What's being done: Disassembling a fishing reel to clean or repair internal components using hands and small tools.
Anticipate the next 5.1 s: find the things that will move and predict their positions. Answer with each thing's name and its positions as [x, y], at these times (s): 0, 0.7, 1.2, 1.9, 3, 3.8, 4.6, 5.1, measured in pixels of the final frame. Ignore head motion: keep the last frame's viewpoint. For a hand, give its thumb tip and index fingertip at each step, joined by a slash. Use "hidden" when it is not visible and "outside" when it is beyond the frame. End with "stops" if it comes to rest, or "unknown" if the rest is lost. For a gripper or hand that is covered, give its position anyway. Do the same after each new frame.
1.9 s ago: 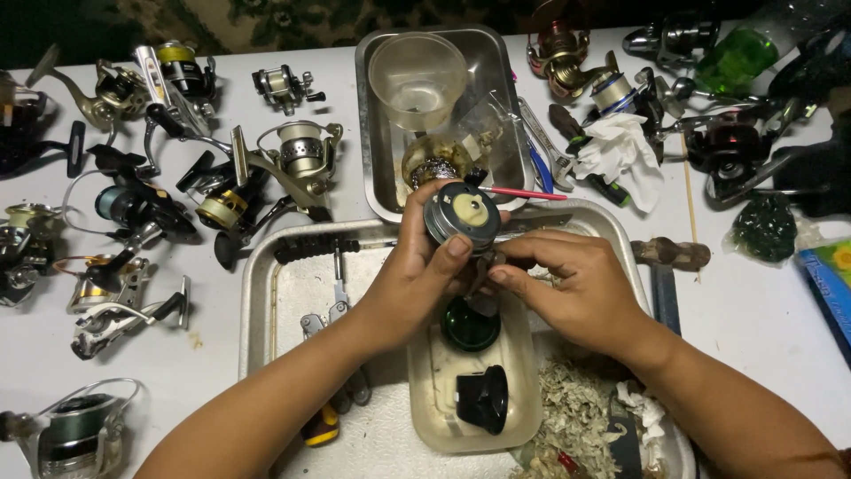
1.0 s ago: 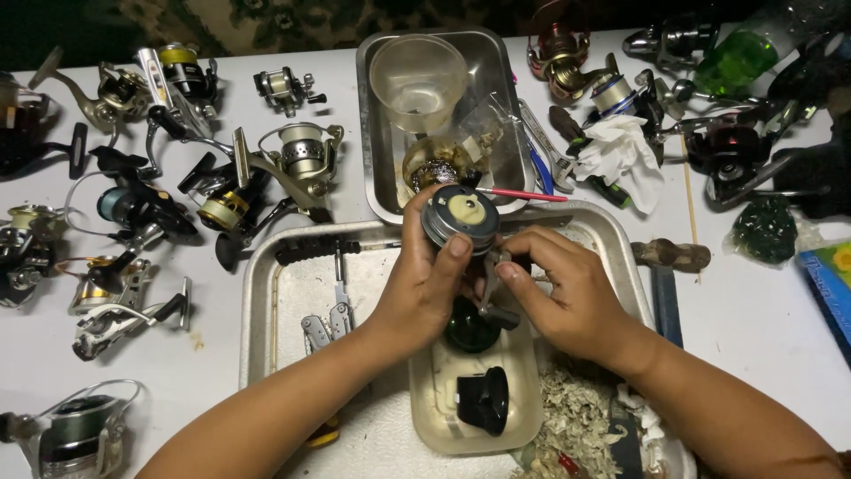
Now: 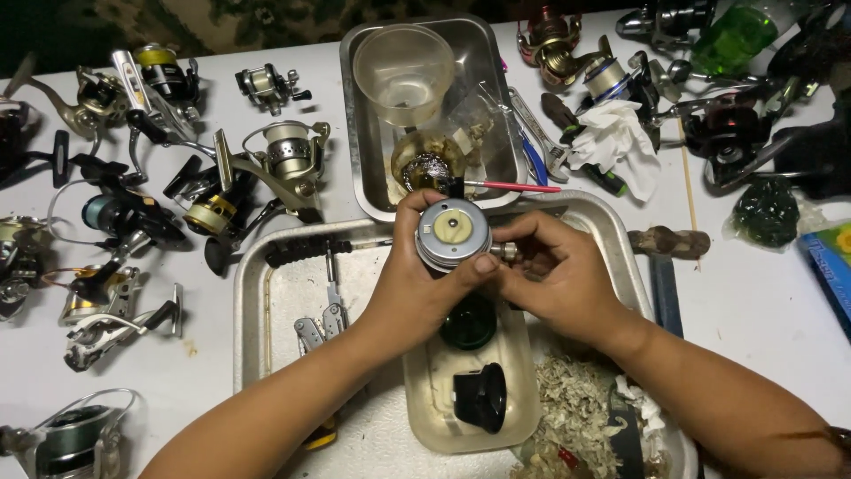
black and silver fishing reel with crank handle: [456, 241] [438, 226] [461, 233] [465, 238] stops
left hand: [484, 259]/[445, 205] [456, 239]/[419, 187] [470, 253]/[456, 204] [459, 266]/[448, 212] [470, 270]/[454, 213] [469, 267]/[452, 209] [463, 266]/[445, 212] [469, 268]/[451, 209]
right hand: [485, 269]/[492, 228] [498, 252]/[500, 205] [499, 252]/[494, 221] [496, 265]/[511, 233] [500, 260]/[513, 237] [493, 271]/[517, 238] [498, 267]/[498, 240] [503, 263]/[502, 239]

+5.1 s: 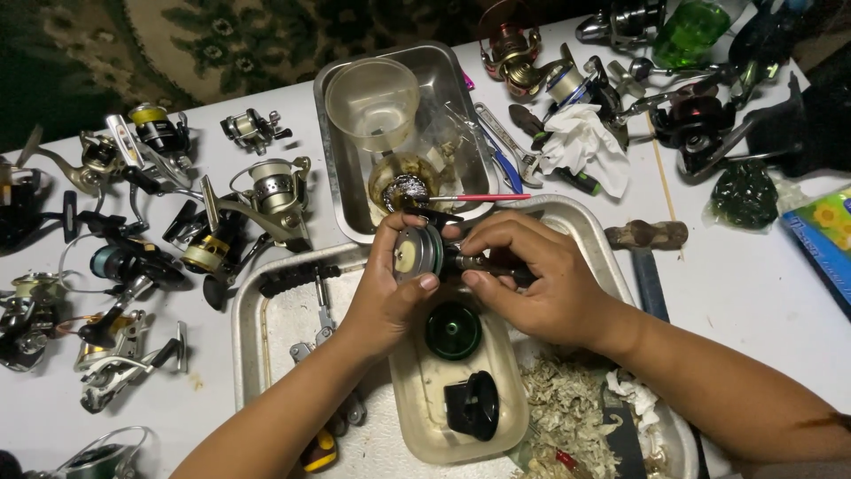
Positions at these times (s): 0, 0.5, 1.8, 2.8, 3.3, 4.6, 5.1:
black and silver fishing reel with crank handle: [433, 254] [432, 254] [415, 256] [417, 258] [417, 259] [431, 256] [433, 251]
left hand: [437, 279]/[422, 225] [443, 281]/[426, 224] [448, 285]/[398, 228] [454, 289]/[403, 233] [454, 289]/[404, 231] [444, 278]/[414, 228] [435, 263]/[420, 227]
right hand: [464, 272]/[462, 249] [466, 270]/[467, 245] [465, 257]/[463, 232] [465, 254]/[465, 234] [463, 255]/[462, 238] [462, 266]/[469, 225] [474, 247]/[461, 232]

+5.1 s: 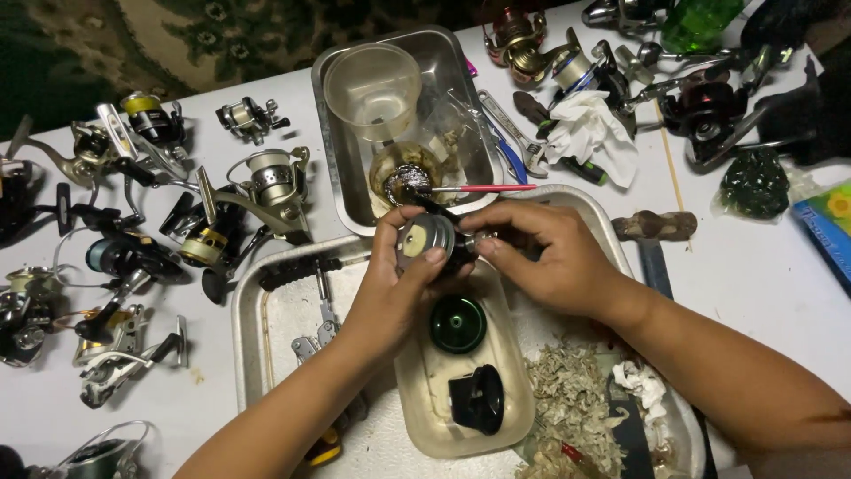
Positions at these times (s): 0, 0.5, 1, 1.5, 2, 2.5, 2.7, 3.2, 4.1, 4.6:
black and silver fishing reel with crank handle: [437, 243] [442, 242] [443, 247] [439, 248] [431, 243] [436, 243] [433, 242] [441, 232] [461, 219] [455, 226]
left hand: [440, 256]/[423, 218] [455, 265]/[430, 209] [463, 268]/[432, 210] [461, 270]/[427, 211] [453, 262]/[419, 222] [451, 259]/[424, 227] [447, 252]/[425, 228] [437, 242]/[435, 217] [427, 243]/[443, 213] [435, 247]/[438, 214]
right hand: [480, 239]/[466, 224] [495, 219]/[482, 222] [481, 243]/[480, 217] [484, 248]/[480, 221] [484, 239]/[472, 228] [493, 214]/[479, 223] [487, 238]/[475, 226] [494, 218]/[478, 218] [495, 220]/[489, 232] [494, 215]/[479, 227]

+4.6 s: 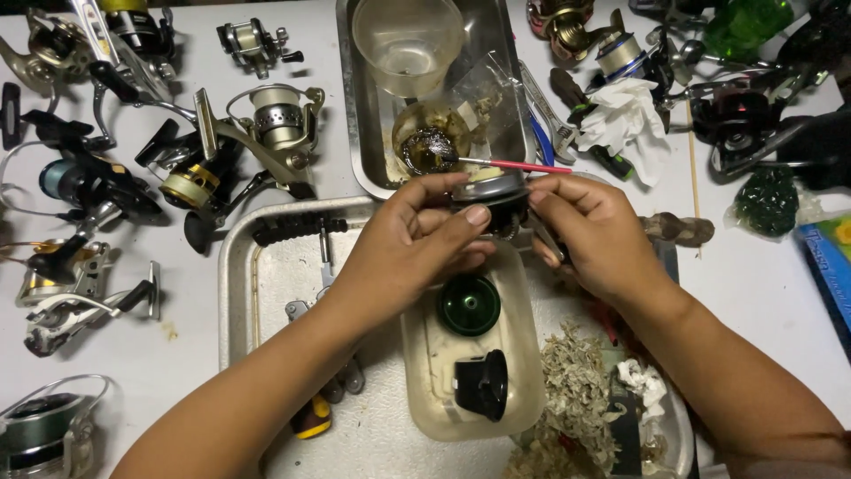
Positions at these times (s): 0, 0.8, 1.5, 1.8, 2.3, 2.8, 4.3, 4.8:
black and silver fishing reel with crank handle: [493, 201] [474, 209] [475, 218] [476, 217] [467, 204] [485, 226] [496, 238] [498, 236]
left hand: [483, 220]/[475, 185] [472, 213]/[465, 185] [446, 210]/[477, 185] [446, 211]/[475, 186] [467, 210]/[458, 177] [500, 235]/[476, 206] [478, 213]/[494, 211] [488, 226]/[499, 207]
right hand: [533, 194]/[514, 205] [520, 204]/[509, 221] [523, 252]/[516, 230] [523, 251]/[517, 232] [523, 223]/[512, 213] [516, 258]/[488, 192] [517, 261]/[519, 209] [528, 254]/[525, 212]

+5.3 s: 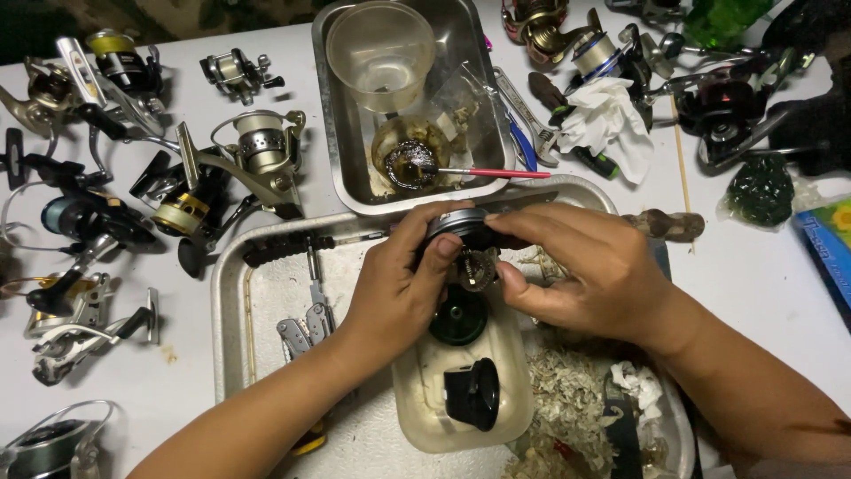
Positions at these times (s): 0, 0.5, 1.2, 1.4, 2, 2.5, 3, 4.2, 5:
black and silver fishing reel with crank handle: [467, 245] [440, 222] [451, 207] [452, 209] [446, 244] [442, 243] [444, 247] [453, 258] [465, 282]
left hand: [451, 241]/[468, 208] [410, 207]/[436, 196] [476, 278]/[445, 174] [476, 282]/[447, 181] [477, 317]/[452, 174] [477, 312]/[441, 171] [477, 315]/[440, 173] [468, 315]/[468, 214] [447, 268]/[474, 249]
right hand: [496, 265]/[495, 224] [498, 257]/[480, 199] [534, 214]/[532, 195] [542, 199]/[539, 188] [541, 203]/[530, 195] [550, 220]/[537, 200] [560, 222]/[545, 178] [569, 214]/[546, 194] [578, 266]/[554, 252]

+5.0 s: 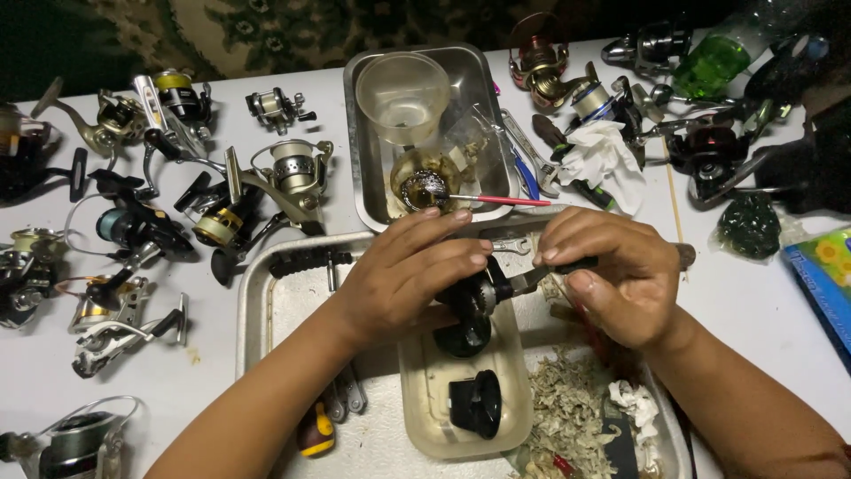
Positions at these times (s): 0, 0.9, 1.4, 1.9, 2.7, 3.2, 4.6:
black and silver fishing reel with crank handle: [472, 289] [474, 295] [483, 307] [437, 246] [457, 233] [468, 281] [463, 294]
left hand: [456, 277]/[480, 260] [463, 291]/[481, 275] [472, 335]/[481, 291] [456, 309]/[430, 211] [464, 255]/[449, 199] [476, 286]/[465, 232] [450, 245]/[472, 245]
right hand: [571, 276]/[550, 264] [567, 285]/[547, 279] [536, 229]/[507, 211] [543, 291]/[526, 269] [527, 269]/[523, 241] [530, 231]/[526, 207] [537, 239]/[531, 221]

